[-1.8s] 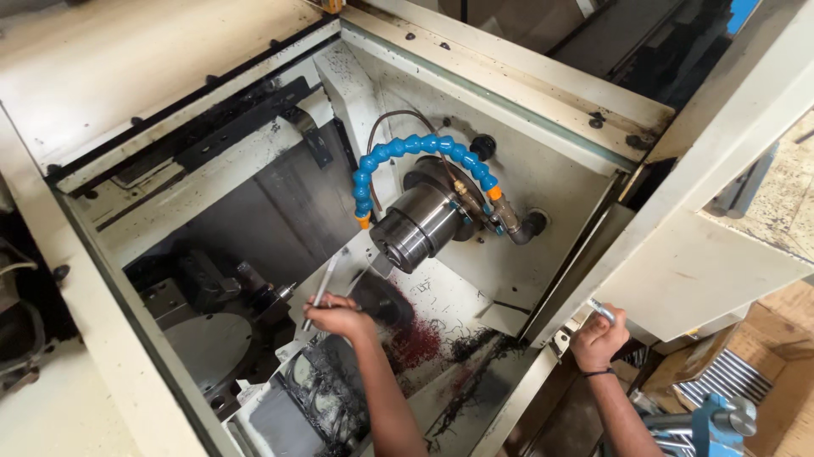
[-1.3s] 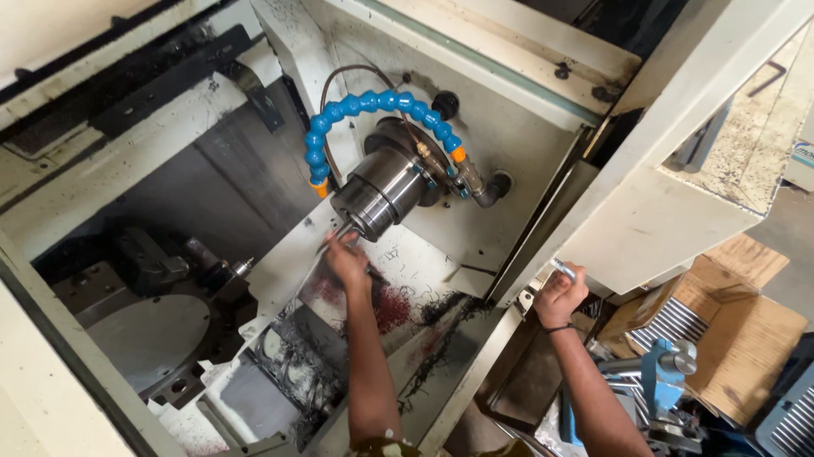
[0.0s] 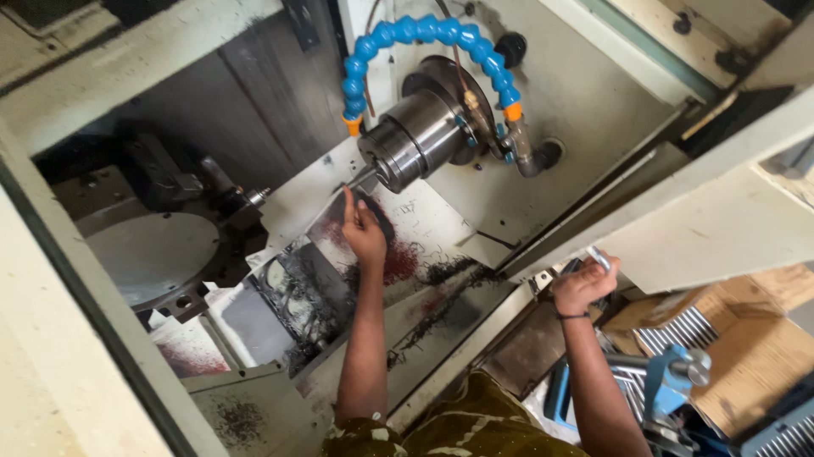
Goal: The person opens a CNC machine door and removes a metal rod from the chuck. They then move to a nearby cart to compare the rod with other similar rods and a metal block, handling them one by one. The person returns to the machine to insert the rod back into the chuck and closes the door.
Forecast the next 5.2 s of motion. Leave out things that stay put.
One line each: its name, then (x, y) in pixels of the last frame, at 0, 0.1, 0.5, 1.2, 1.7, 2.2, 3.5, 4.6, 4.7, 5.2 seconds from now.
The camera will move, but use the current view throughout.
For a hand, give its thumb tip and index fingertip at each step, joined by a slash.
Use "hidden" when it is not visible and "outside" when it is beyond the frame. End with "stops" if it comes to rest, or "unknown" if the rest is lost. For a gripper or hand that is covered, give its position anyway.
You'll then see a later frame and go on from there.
steel rod: (361, 211) (366, 207) (368, 212) (366, 210) (369, 209) (368, 239) hidden hidden hidden hidden
cream sliding machine door with tape residue: (706, 190) (706, 190) (706, 190) (706, 190) (706, 190) (706, 190) (358, 376) (426, 335) (429, 324) outside
left hand: (362, 202)/(346, 185) (368, 200)/(351, 186) (372, 203)/(354, 188) (371, 202)/(353, 184) (374, 196)/(348, 179) (375, 231)/(365, 213) outside outside outside/(277, 445) outside
right hand: (599, 268)/(590, 266) (600, 265)/(591, 263) (603, 267)/(593, 266) (602, 265)/(592, 264) (598, 260)/(587, 256) (571, 231)/(558, 248) (327, 390)/(324, 383) (304, 443)/(315, 413) (314, 443)/(314, 415) outside

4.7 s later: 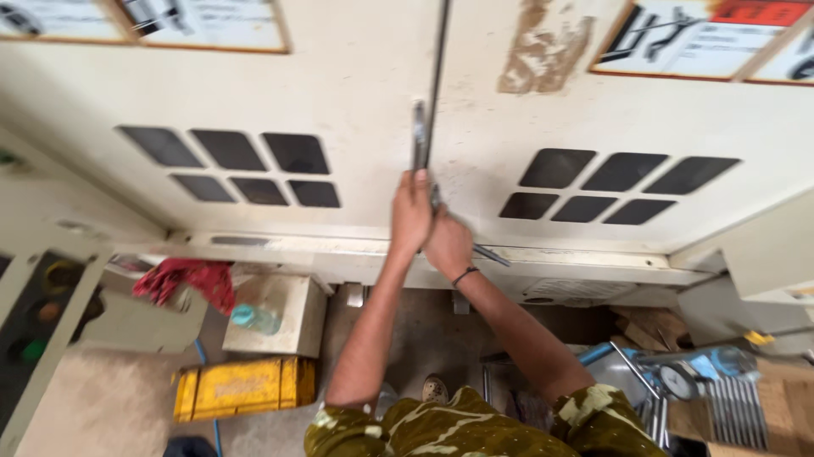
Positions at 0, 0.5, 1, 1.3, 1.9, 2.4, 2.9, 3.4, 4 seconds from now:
steel rod: hidden hidden (122, 416) (148, 373) (361, 365) (535, 359) (528, 407) (528, 451) (500, 425)
steel rod: (486, 254) hidden hidden hidden (477, 386) (530, 441) outside outside outside
cream sliding machine door with long handle: (261, 127) (287, 125) (287, 125) (287, 125) (287, 125) (287, 125) (287, 125) (287, 125) hidden
cream sliding machine door with tape residue: (598, 140) (530, 232) stops
left hand: (421, 171)/(427, 185) (263, 245)/(255, 236) (44, 404)/(36, 402) (93, 349)/(94, 340) (403, 286)/(427, 263) (548, 373)/(540, 376) (541, 410)/(546, 408) (543, 456)/(548, 456) (506, 425)/(513, 430)
right hand: (426, 222)/(437, 209) (321, 274)/(318, 257) (108, 347)/(74, 332) (153, 337)/(121, 324) (412, 321)/(419, 314) (531, 390)/(530, 378) outside/(656, 441) outside outside

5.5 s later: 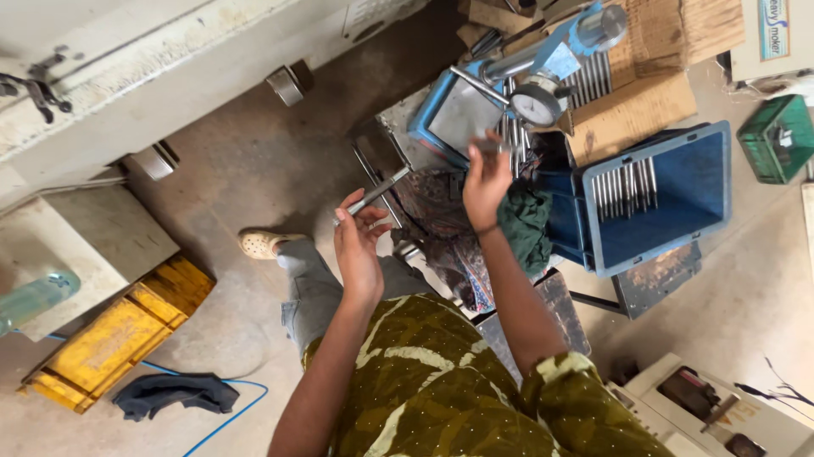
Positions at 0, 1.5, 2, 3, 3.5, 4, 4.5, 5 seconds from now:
steel rod: (373, 194) (364, 198) (367, 198) (368, 207) (449, 185) (488, 139) (489, 133) (492, 122)
steel rod: (493, 147) (497, 114) (496, 112) (370, 249) (372, 213) (365, 219) (369, 219) (373, 219)
left hand: (338, 212)/(363, 192) (334, 216)/(359, 196) (337, 217)/(362, 197) (321, 216)/(356, 204) (378, 209)/(381, 203) (371, 215)/(382, 205) (376, 215)/(387, 205) (380, 217)/(390, 206)
right hand: (473, 142)/(484, 126) (475, 104)/(480, 100) (472, 101)/(479, 94) (399, 237)/(391, 222) (451, 181)/(448, 178) (481, 135)/(486, 126) (471, 127)/(480, 115) (469, 112)/(476, 105)

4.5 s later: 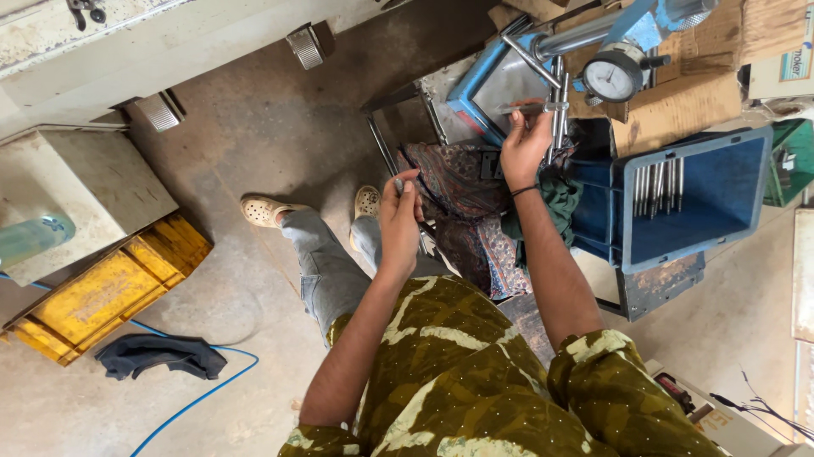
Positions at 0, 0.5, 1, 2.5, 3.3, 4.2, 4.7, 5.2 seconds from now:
steel rod: (534, 108) (540, 96) (545, 86) (489, 176) (512, 173) (215, 223) (26, 320) (135, 304)
steel rod: (399, 187) (404, 188) (401, 188) (426, 187) (421, 160) (97, 307) outside (120, 455)
left hand: (408, 183)/(419, 175) (412, 186)/(421, 176) (408, 184)/(418, 174) (421, 177)/(425, 158) (440, 161)/(435, 151) (171, 278)/(56, 232) outside (124, 342)/outside
right hand: (516, 100)/(527, 88) (517, 84)/(524, 77) (520, 76)/(528, 67) (495, 173)/(472, 161) (525, 169)/(514, 163) (294, 231)/(233, 210) (111, 325)/outside (211, 310)/(126, 290)

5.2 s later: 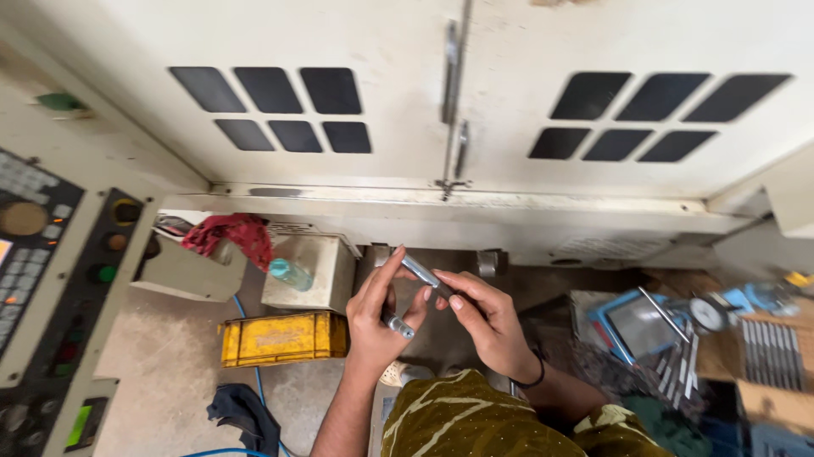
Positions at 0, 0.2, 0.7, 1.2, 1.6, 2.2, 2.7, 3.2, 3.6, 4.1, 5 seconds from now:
steel rod: (434, 282) (460, 302) (492, 318) (514, 320) (512, 316) (508, 322) (522, 337) (504, 318) (515, 322) stops
steel rod: (399, 325) (426, 343) (461, 361) (489, 361) (477, 347) (461, 345) (452, 341) (481, 355) (487, 362) (477, 346) (481, 352)
left hand: (423, 291)/(401, 245) (446, 311)/(428, 264) (477, 330)/(465, 285) (505, 334)/(493, 290) (513, 332)/(495, 287) (509, 335)/(501, 304) (499, 337)/(494, 318) (518, 346)/(514, 335) (522, 346)/(516, 332) (514, 335)/(515, 332) (502, 337)/(501, 332)
right hand: (452, 301)/(436, 275) (475, 320)/(460, 292) (514, 335)/(496, 305) (536, 336)/(530, 317) (536, 335)/(528, 323) (532, 341)/(525, 331) (538, 332)/(524, 331) (529, 338)/(526, 328) (519, 343)/(529, 330) stops

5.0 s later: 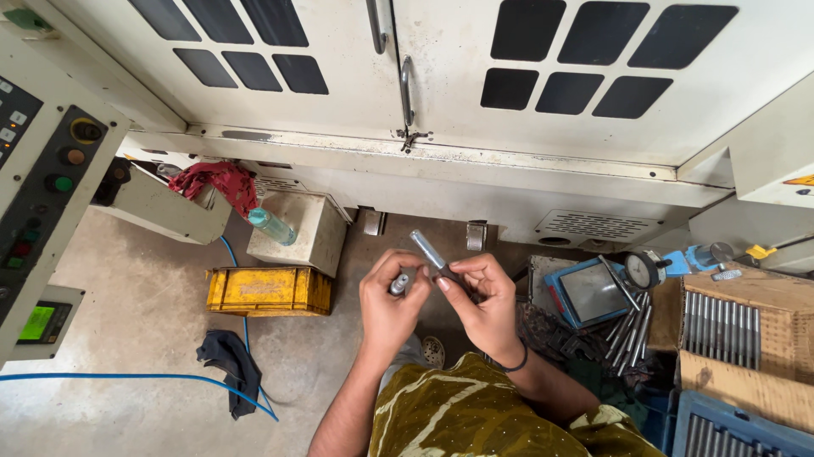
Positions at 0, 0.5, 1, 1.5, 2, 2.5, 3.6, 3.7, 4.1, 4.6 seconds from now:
steel rod: (439, 261) (453, 271) (449, 276) (462, 254) (484, 263) (476, 237) (422, 289) (428, 287) (467, 270) (497, 246)
steel rod: (398, 284) (399, 249) (403, 264) (410, 260) (395, 264) (453, 244) (393, 305) (398, 304) (439, 291) (470, 269)
left hand: (421, 271)/(420, 267) (411, 245)/(392, 243) (440, 271)/(444, 266) (397, 240)/(420, 225) (379, 264)/(376, 260) (428, 279)/(452, 258) (375, 309)/(350, 272) (382, 306)/(355, 270) (425, 289)/(402, 247) (445, 264)/(428, 224)
right hand: (444, 281)/(453, 271) (470, 266)/(451, 271) (464, 264)/(447, 276) (469, 260)/(454, 259) (450, 272)/(441, 280) (465, 242)/(444, 244) (411, 310)/(391, 322) (415, 308)/(397, 319) (453, 288)/(435, 294) (483, 265)/(456, 268)

